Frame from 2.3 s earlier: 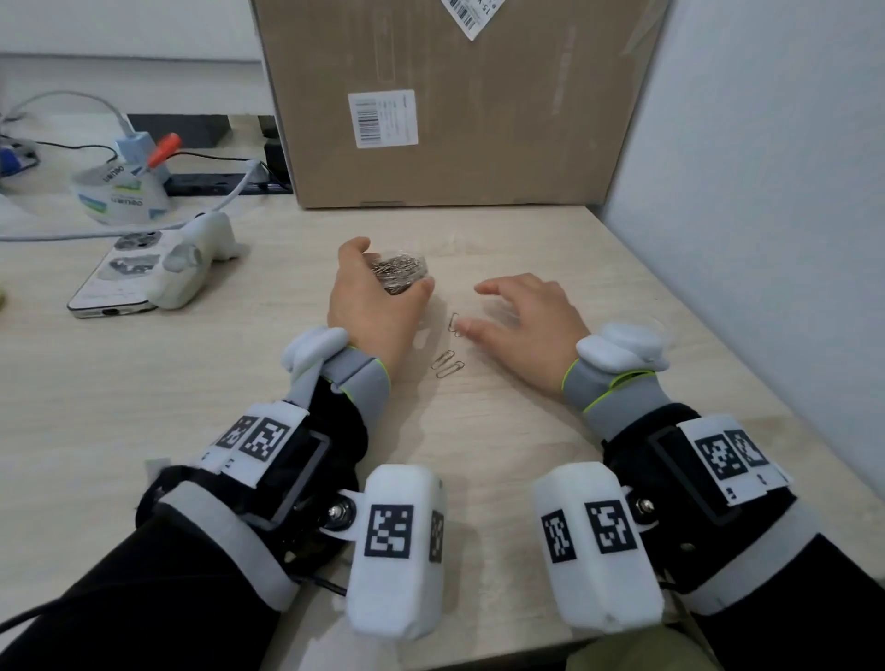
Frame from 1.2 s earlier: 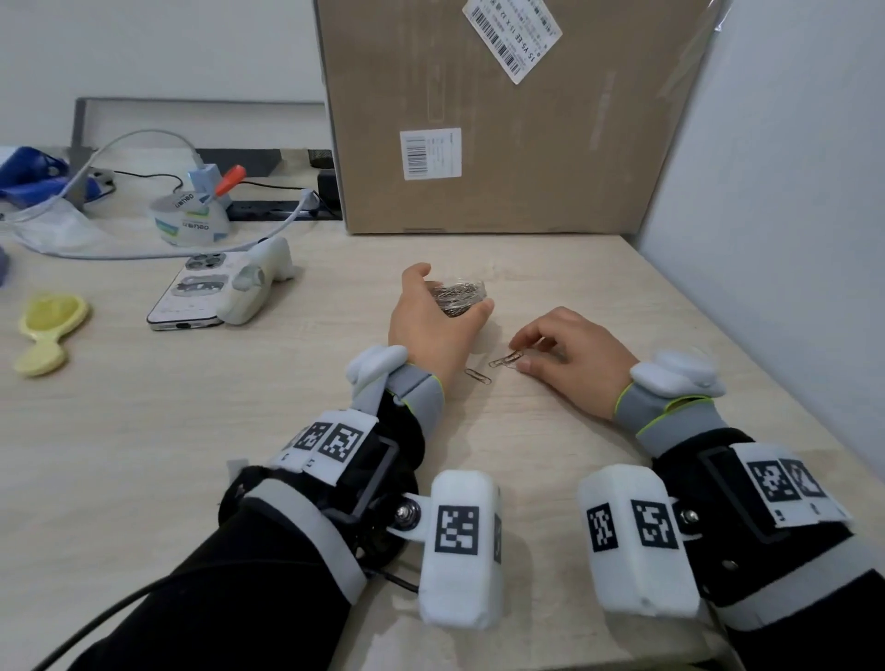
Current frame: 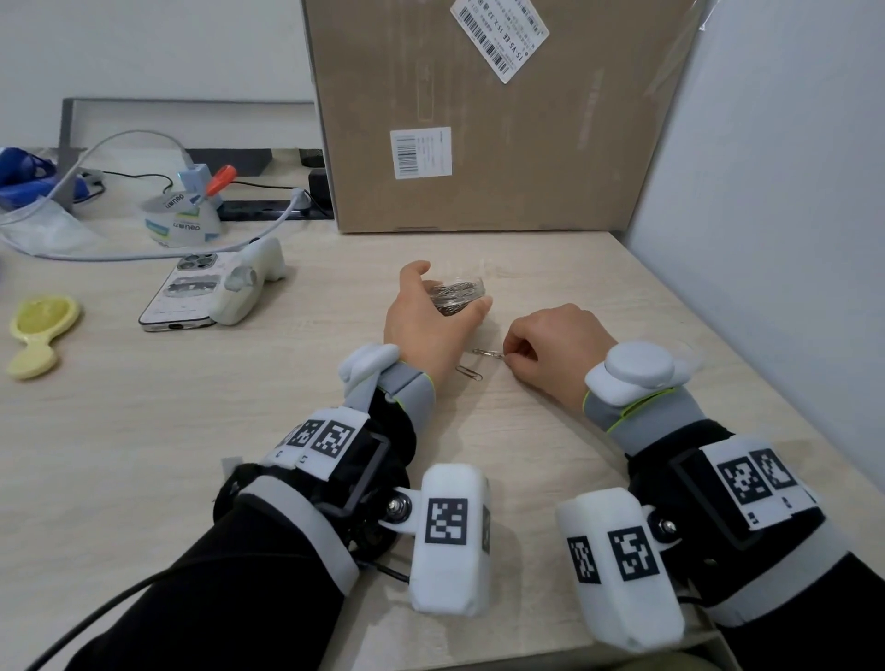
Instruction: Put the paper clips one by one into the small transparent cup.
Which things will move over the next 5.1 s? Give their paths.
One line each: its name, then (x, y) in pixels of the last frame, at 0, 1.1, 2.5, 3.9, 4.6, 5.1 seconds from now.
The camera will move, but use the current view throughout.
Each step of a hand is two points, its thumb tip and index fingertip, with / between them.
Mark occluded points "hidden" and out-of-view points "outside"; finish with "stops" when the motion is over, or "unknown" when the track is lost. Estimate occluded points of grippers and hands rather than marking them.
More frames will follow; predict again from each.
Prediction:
small transparent cup of paper clips: (458, 296) (499, 315) (449, 292) stops
metal paper clip: (469, 372) (469, 372) (469, 372) (475, 365) (493, 345) (546, 325)
left hand: (485, 294)/(430, 259) (530, 332)/(484, 263) (480, 295)/(424, 256) stops
right hand: (511, 343)/(501, 345) (534, 281)/(521, 277) (491, 353)/(497, 345) (473, 358)/(470, 358) (502, 341)/(489, 339) (552, 323)/(541, 325)

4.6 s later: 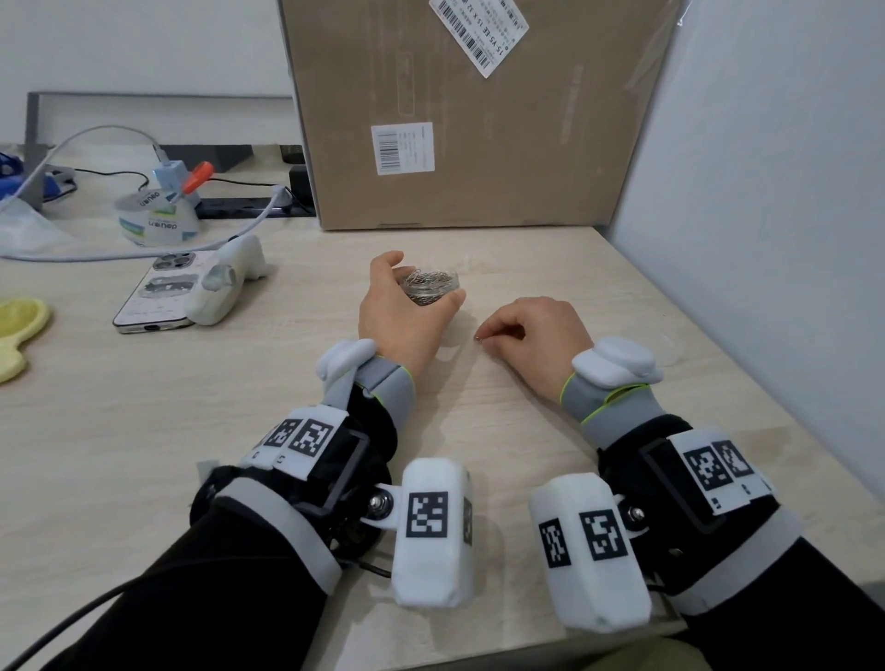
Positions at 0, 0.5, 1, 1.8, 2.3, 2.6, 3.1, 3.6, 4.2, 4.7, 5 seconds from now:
small transparent cup of paper clips: (429, 286) (431, 287) (444, 290) (447, 283) (462, 303) (348, 296) (365, 305) (440, 329) (480, 310) (484, 310) (514, 326)
round transparent lid: (665, 346) hidden hidden hidden hidden hidden hidden hidden hidden (598, 280) (557, 266)
metal paper clip: (477, 340) (529, 320) (586, 285) (596, 260) (460, 328) (383, 367) (409, 331) (438, 291) hidden hidden hidden
left hand: (458, 288)/(403, 252) (460, 287)/(404, 251) (475, 293)/(425, 252) (475, 294)/(428, 234) (484, 322)/(451, 248) (374, 303)/(332, 244) (386, 314)/(348, 257) (460, 346)/(428, 277) (508, 325)/(473, 272) (512, 323)/(479, 278) (539, 344)/(516, 292)
right hand: (486, 337)/(474, 334) (536, 318)/(525, 320) (591, 285)/(588, 288) (606, 259)/(597, 259) (493, 259)/(478, 258) (413, 347)/(404, 339) (397, 366)/(398, 365) (442, 283)/(443, 283) (605, 326)/(644, 297) (573, 266)/(580, 266) (534, 273)/(570, 267)

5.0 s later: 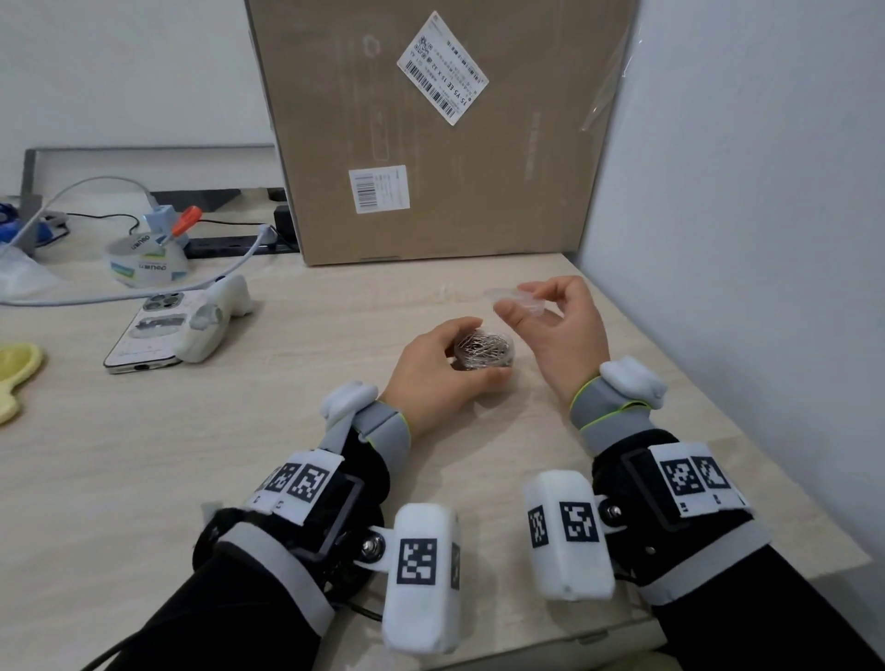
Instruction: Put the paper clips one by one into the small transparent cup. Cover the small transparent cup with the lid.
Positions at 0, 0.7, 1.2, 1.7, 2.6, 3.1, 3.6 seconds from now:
round transparent lid: (514, 299) (490, 342) (486, 343) (491, 336) (486, 328) (485, 338) (492, 330)
left hand: (506, 369)/(484, 321) (510, 381)/(476, 313) (501, 378)/(482, 335) (509, 371)/(486, 317) (499, 355)/(466, 302) (498, 367)/(461, 308) (509, 367)/(472, 303)
right hand: (496, 305)/(529, 297) (456, 359)/(496, 340) (464, 359)/(475, 329) (481, 364)/(477, 310) (465, 331)/(474, 313) (466, 343)/(477, 330) (469, 346)/(481, 324)

